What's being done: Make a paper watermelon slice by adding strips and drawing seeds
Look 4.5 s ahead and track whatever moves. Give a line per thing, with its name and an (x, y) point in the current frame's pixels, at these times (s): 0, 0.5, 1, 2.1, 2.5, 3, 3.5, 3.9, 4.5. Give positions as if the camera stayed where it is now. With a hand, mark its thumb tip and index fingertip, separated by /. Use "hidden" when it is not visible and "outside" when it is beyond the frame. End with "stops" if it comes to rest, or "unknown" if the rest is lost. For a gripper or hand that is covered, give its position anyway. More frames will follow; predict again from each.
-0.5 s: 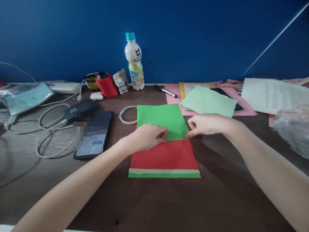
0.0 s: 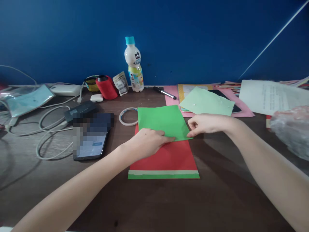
left hand: (162, 141)/(174, 140) (167, 151)/(174, 142) (167, 150)/(173, 144) (184, 159)/(181, 141) (183, 159)/(179, 142) (162, 138)/(168, 142) (160, 143)/(158, 141) stops
right hand: (188, 137)/(197, 132) (190, 138)/(193, 137) (190, 138)/(193, 137) (180, 139)/(190, 132) (187, 138)/(196, 130) (192, 138)/(198, 128) (174, 131)/(181, 130) (166, 136)/(174, 134) (166, 142)/(172, 136)

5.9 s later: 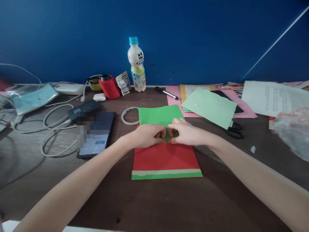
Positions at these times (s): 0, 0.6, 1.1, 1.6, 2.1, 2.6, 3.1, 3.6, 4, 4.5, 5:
bright green paper sheet: (164, 122) (164, 123) (163, 123) (163, 123) (162, 124) (162, 120) (161, 114) (160, 112) (160, 113) (160, 112) (162, 116)
left hand: (163, 141)/(162, 140) (164, 142)/(162, 140) (163, 142)/(162, 140) (158, 142)/(155, 139) (139, 145)/(138, 142) (166, 144)/(166, 142) (162, 129)/(162, 132) (158, 127)/(160, 131) (153, 122)/(156, 126) (157, 125)/(159, 127) (145, 116)/(146, 119)
right hand: (169, 142)/(174, 138) (185, 139)/(191, 134) (180, 135)/(187, 132) (169, 142)/(176, 140) (168, 142)/(176, 140) (172, 144)/(173, 138) (173, 129)/(172, 131) (178, 123)/(180, 129) (200, 111)/(194, 116) (169, 124)/(168, 128) (184, 110)/(181, 117)

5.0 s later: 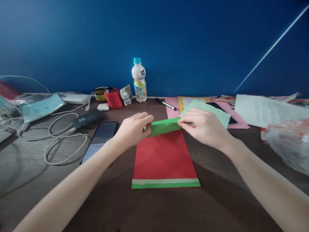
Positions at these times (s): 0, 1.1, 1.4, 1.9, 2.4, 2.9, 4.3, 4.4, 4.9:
bright green paper sheet: (163, 127) (173, 121) (171, 124) (171, 127) (172, 123) (171, 145) (167, 142) (166, 142) (167, 139)
left hand: (147, 127)/(148, 129) (143, 123)/(144, 125) (148, 117)/(151, 115) (149, 124)/(152, 124) (155, 118)/(149, 125) (163, 125)/(167, 128) (160, 134)/(163, 136) (159, 133)/(160, 137) (165, 129)/(161, 130)
right hand: (182, 122)/(180, 128) (191, 115)/(188, 119) (188, 117)/(185, 122) (188, 120)/(184, 125) (191, 117)/(185, 120) (173, 129)/(170, 132) (173, 138)/(173, 143) (173, 138)/(173, 142) (175, 133)/(177, 138)

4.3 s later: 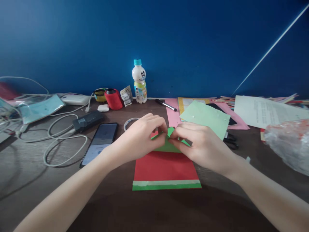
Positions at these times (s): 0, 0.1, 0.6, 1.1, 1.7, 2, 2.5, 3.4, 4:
bright green paper sheet: (168, 144) (168, 144) (168, 141) (168, 144) (167, 158) (168, 158) (167, 158) (165, 164) (164, 164)
left hand: (161, 135)/(164, 137) (160, 135)/(161, 139) (166, 130)/(162, 132) (162, 131)/(170, 131) (169, 140)/(165, 145) (167, 139)/(164, 146) (168, 140)/(167, 147) (168, 141)/(170, 149) (168, 137)/(169, 145)
right hand: (174, 140)/(175, 144) (174, 139)/(174, 143) (176, 134)/(179, 139) (173, 137)/(174, 140) (178, 143)/(173, 145) (178, 144)/(176, 148) (179, 144)/(177, 149) (179, 143)/(178, 148) (177, 142)/(177, 145)

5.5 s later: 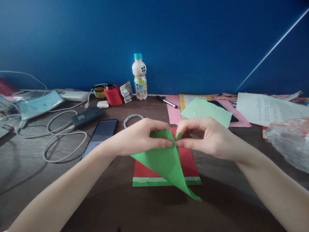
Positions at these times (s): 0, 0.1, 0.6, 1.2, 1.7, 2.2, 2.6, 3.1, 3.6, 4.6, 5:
bright green paper sheet: (163, 161) (162, 160) (162, 160) (162, 162) (160, 159) (157, 157) (155, 155) (149, 154) (152, 157) (160, 162) (155, 160)
left hand: (174, 144)/(169, 144) (173, 143)/(169, 144) (172, 143)/(167, 143) (174, 154)/(167, 146) (171, 148)/(164, 143) (169, 145)/(163, 140) (166, 140)/(162, 136) (163, 136)/(160, 132) (165, 136)/(161, 132) (159, 127)/(159, 127) (157, 127)/(160, 127)
right hand: (177, 146)/(180, 144) (178, 146)/(180, 144) (179, 149)/(182, 148) (176, 155)/(178, 153) (180, 157)/(175, 149) (177, 154)/(181, 154) (180, 157)/(172, 152) (181, 149)/(180, 151) (178, 157)/(174, 156) (179, 148)/(178, 148) (179, 149)/(183, 143)

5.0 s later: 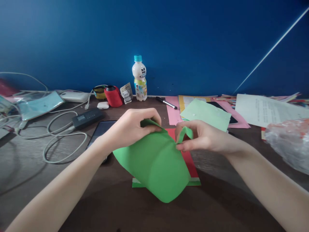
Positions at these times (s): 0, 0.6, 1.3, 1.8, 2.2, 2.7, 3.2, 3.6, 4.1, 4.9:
bright green paper sheet: (154, 160) (155, 161) (151, 165) (149, 159) (147, 157) (146, 152) (144, 148) (143, 145) (152, 149) (154, 134)
red paper with green rind strips: (189, 161) (189, 161) (189, 161) (189, 161) (189, 161) (189, 161) (189, 161) (189, 161) (177, 165) (163, 157)
left hand: (157, 128)/(159, 128) (157, 126)/(157, 126) (156, 125)/(157, 125) (158, 122)/(154, 122) (159, 123)/(154, 122) (155, 119)/(150, 117) (152, 116)/(148, 115) (152, 116)/(148, 114) (157, 125)/(169, 110) (162, 129)/(167, 129)
right hand: (178, 150)/(182, 144) (179, 152)/(177, 150) (178, 154)/(174, 153) (178, 159)/(171, 158) (177, 154)/(179, 155) (178, 148)/(175, 147) (177, 149)/(179, 149) (176, 150)/(172, 148) (177, 136)/(178, 137) (184, 115)/(182, 121)

